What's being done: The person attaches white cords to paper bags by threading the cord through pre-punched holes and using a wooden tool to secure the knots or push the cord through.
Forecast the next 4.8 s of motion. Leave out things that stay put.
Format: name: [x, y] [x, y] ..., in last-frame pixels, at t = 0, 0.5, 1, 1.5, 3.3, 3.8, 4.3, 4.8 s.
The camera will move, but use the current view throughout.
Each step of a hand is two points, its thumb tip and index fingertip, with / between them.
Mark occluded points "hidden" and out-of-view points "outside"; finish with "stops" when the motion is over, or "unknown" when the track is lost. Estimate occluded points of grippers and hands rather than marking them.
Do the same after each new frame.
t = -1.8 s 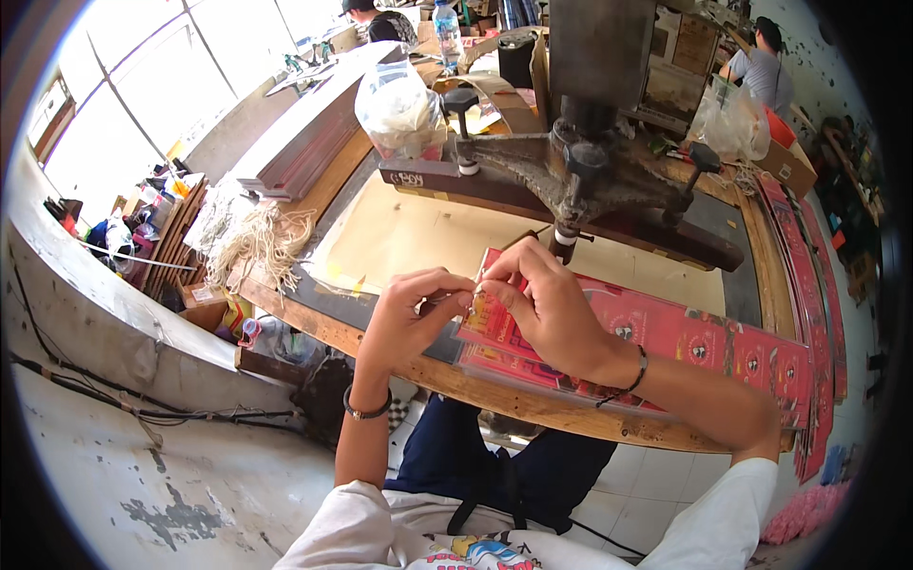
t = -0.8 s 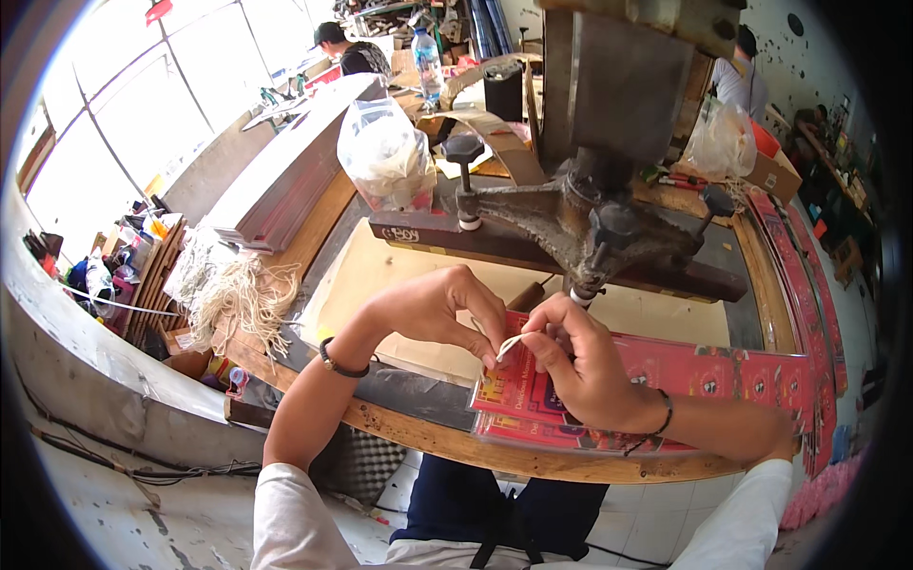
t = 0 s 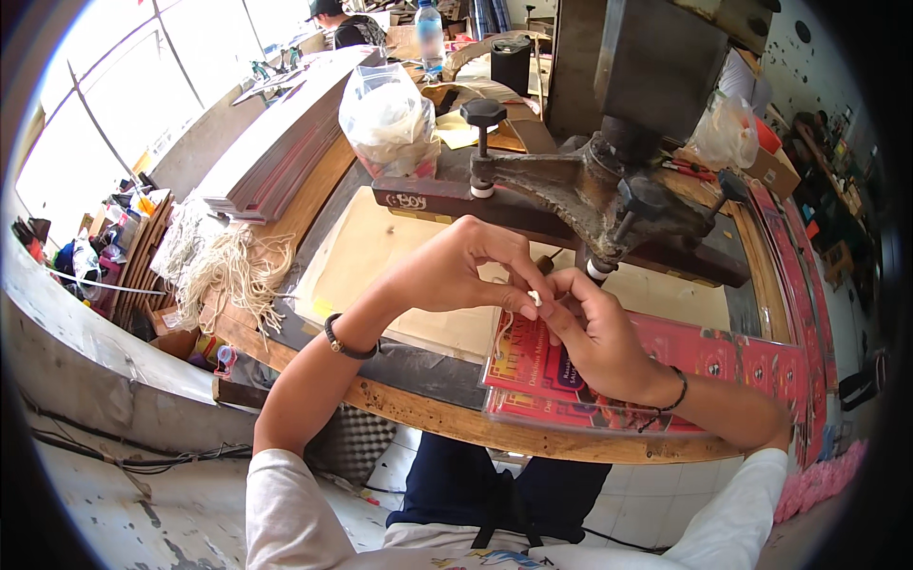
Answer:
white cord: [528, 302] [519, 314] [524, 312] [516, 291] [534, 297] [538, 304] [550, 299] [550, 306]
left hand: [525, 316]/[540, 290] [494, 327]/[508, 313] [531, 323]/[541, 301] [531, 307]/[521, 290] [523, 318]/[533, 300] [527, 312]/[528, 301] [534, 308]/[542, 294] [530, 317]/[537, 312]
right hand: [539, 305]/[536, 300] [554, 303]/[554, 300] [537, 309]/[536, 302] [540, 307]/[540, 304] [543, 306]/[544, 286] [543, 311]/[551, 294] stops

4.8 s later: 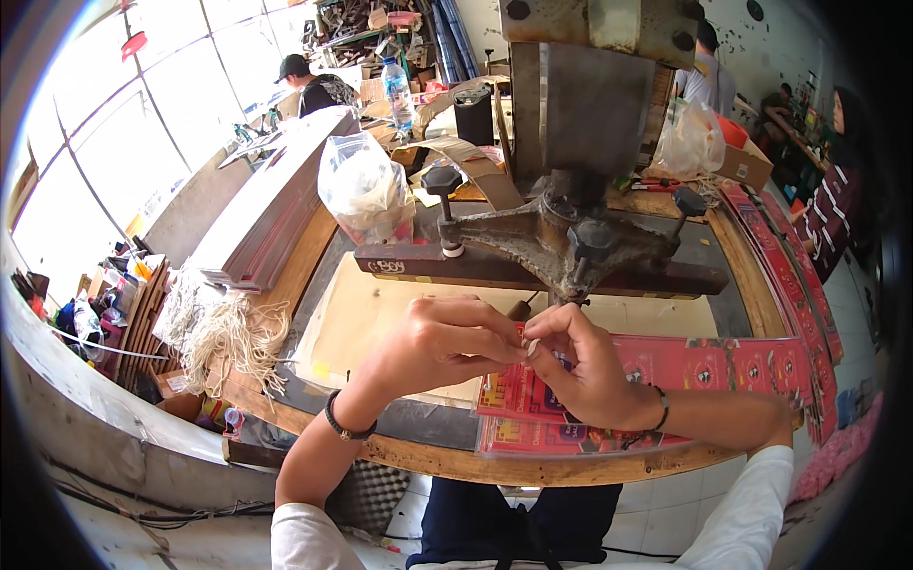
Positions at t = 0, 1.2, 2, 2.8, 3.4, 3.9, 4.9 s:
red printed paper bag: [659, 368] [659, 368] [659, 368] [659, 368] [659, 368] [659, 368] [604, 401]
white cord: [529, 346] [512, 360] [493, 352] [503, 354] [501, 350] [498, 381] [498, 381]
left hand: [508, 360]/[512, 355] [504, 354]/[512, 344] [478, 310]/[480, 305] [504, 340]/[504, 334] [501, 320]/[483, 324] [510, 318]/[479, 327] [495, 343]/[486, 342]
right hand: [527, 351]/[528, 332] [519, 360]/[528, 336] [509, 356]/[503, 349] [508, 355]/[505, 354] [507, 361]/[515, 367] [503, 473]/[491, 465] [699, 446]/[712, 352]

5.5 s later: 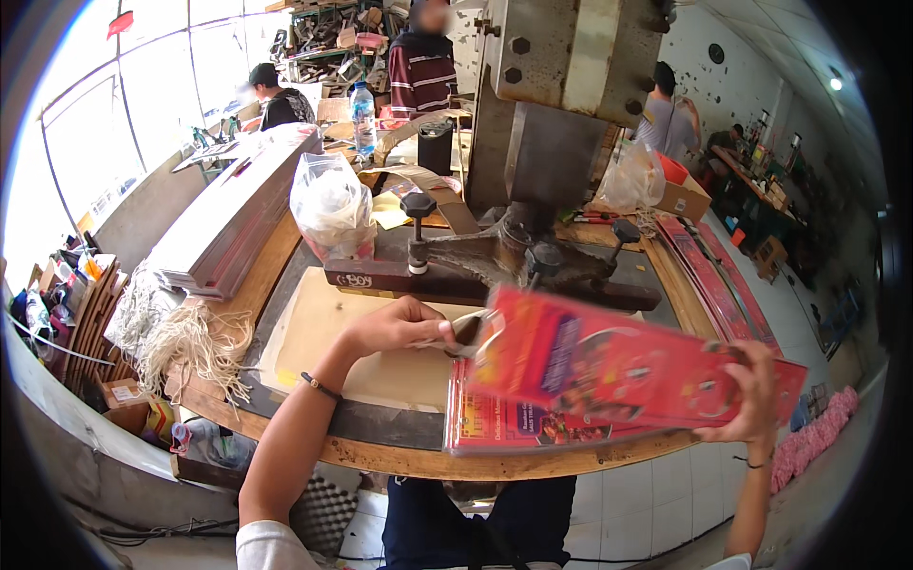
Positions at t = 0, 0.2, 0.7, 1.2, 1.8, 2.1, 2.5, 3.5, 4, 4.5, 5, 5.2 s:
red printed paper bag: [631, 370] [679, 334] [792, 234] [712, 276] [716, 287] stops
white cord: [478, 336] [530, 304] hidden hidden hidden hidden hidden hidden hidden hidden hidden hidden
red printed paper bag: hidden hidden hidden hidden hidden hidden hidden [242, 189] [244, 193] [269, 232] [280, 284] [270, 276]
left hand: [451, 327]/[447, 347] [456, 334]/[457, 343] [453, 332]/[457, 338] [449, 332]/[454, 337] [460, 339]/[467, 339] [433, 351]/[436, 349] [430, 359]/[435, 358] [206, 261]/[199, 246] [217, 269]/[215, 258] [242, 341]/[237, 325] [256, 346]/[253, 330] [272, 347]/[270, 330]
right hand: [697, 434]/[730, 365] [752, 411]/[795, 355] [787, 301]/[796, 277] [722, 335]/[738, 309] [746, 280]/[749, 272] [545, 411]/[532, 410] [442, 476]/[436, 467] [427, 465]/[425, 457] [429, 465]/[426, 457] [431, 464]/[424, 455] [437, 466]/[431, 456] [437, 469]/[440, 457]

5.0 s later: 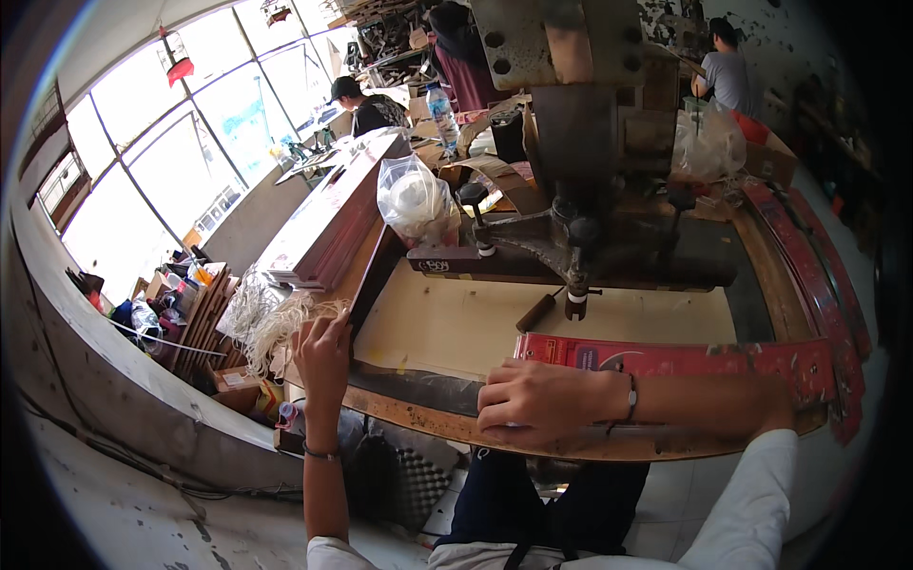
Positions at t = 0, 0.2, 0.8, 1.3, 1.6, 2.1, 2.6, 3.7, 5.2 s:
white cord: hidden hidden hidden hidden hidden [288, 318] [507, 377] [462, 353] [478, 384]
left hand: [348, 327]/[346, 313] [366, 328]/[364, 314] [327, 317]/[325, 307] [311, 320]/[307, 318] [305, 319]/[302, 317] [300, 314]/[295, 317] [489, 349]/[487, 339] [519, 370]/[536, 357] [528, 359]/[532, 337]
right hand: [492, 436]/[489, 427] [491, 439]/[497, 428] [495, 435]/[498, 426] [495, 432]/[492, 426] [495, 432]/[494, 425] [495, 429]/[496, 423] [494, 391]/[484, 334] [507, 435]/[522, 425] [499, 432]/[530, 421]

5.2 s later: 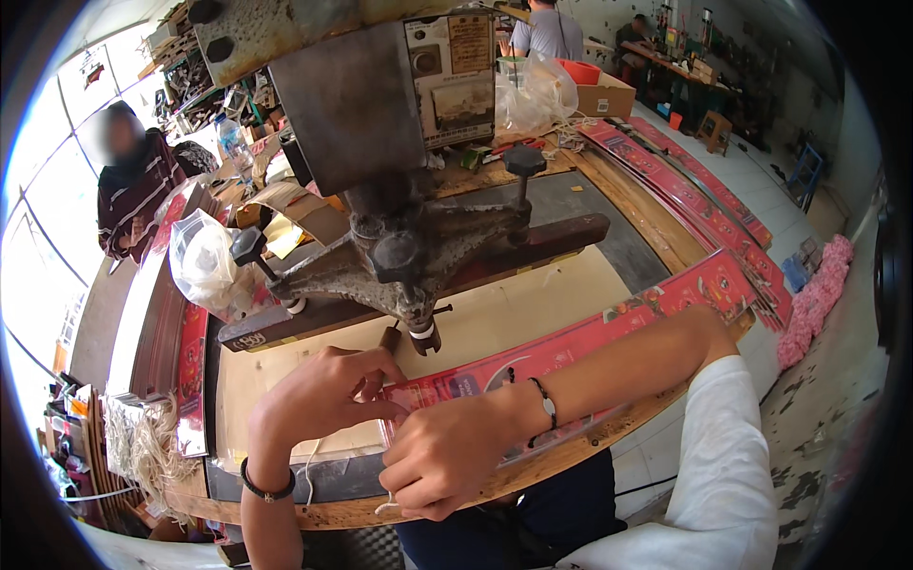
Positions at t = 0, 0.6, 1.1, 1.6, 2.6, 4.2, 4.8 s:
red printed paper bag: [571, 349] [571, 349] [571, 349] [571, 349] [571, 349] [556, 412] [574, 413]
white cord: [357, 463] [351, 460] [388, 499] [400, 498] [573, 382] [557, 362] [538, 365]
left hand: [398, 410]/[391, 384] [399, 419]/[393, 379] [404, 420]/[387, 377] [423, 402]/[397, 369] [436, 400]/[395, 378] [401, 452]/[422, 388] [404, 447]/[423, 392]
right hand: [408, 505]/[434, 481] [412, 512]/[429, 484] [421, 507]/[418, 491] [412, 499]/[429, 495] [472, 444]/[437, 441] [443, 392]/[422, 390] [433, 406]/[412, 400]

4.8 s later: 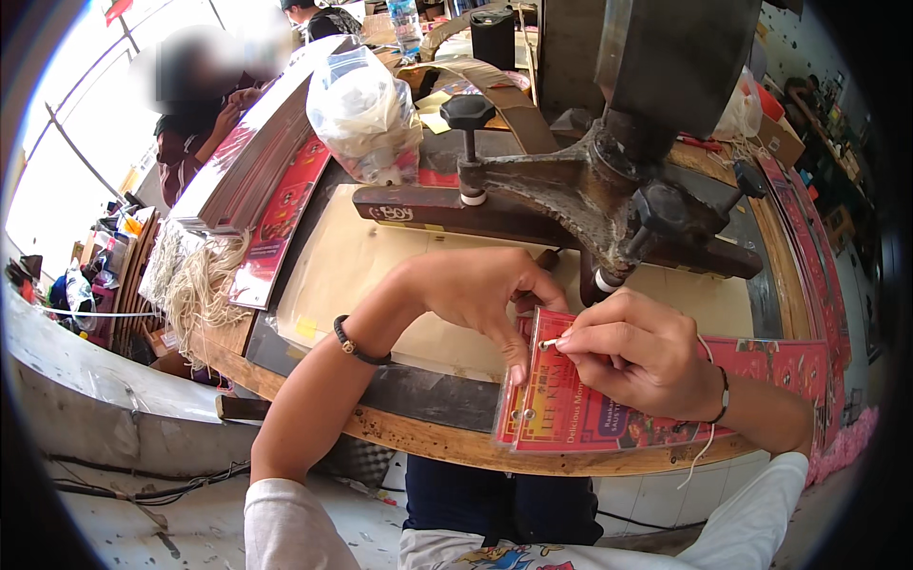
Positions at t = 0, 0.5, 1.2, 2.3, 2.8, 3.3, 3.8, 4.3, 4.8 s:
red printed paper bag: [685, 425] [683, 415] [715, 381] [707, 371] [701, 376] [702, 367] [678, 384] stops
white cord: [708, 363] [704, 366] [706, 363] [711, 357] [720, 358] [712, 360] [583, 351] [567, 347] [580, 346]
left hand: [516, 387]/[556, 335] [524, 385]/[544, 340] [530, 378]/[559, 341] [514, 358]/[531, 346] [506, 345]/[523, 343] [497, 328]/[500, 323] [519, 277]/[513, 279] [452, 235]/[461, 248] [543, 297]/[528, 288]
right hand: [577, 358]/[571, 344] [576, 351]/[556, 335] [580, 355]/[554, 340] [571, 363]/[547, 347] [560, 368]/[548, 347] [560, 375]/[550, 350] [619, 401]/[612, 375] [620, 370]/[609, 352] [599, 372]/[582, 368]

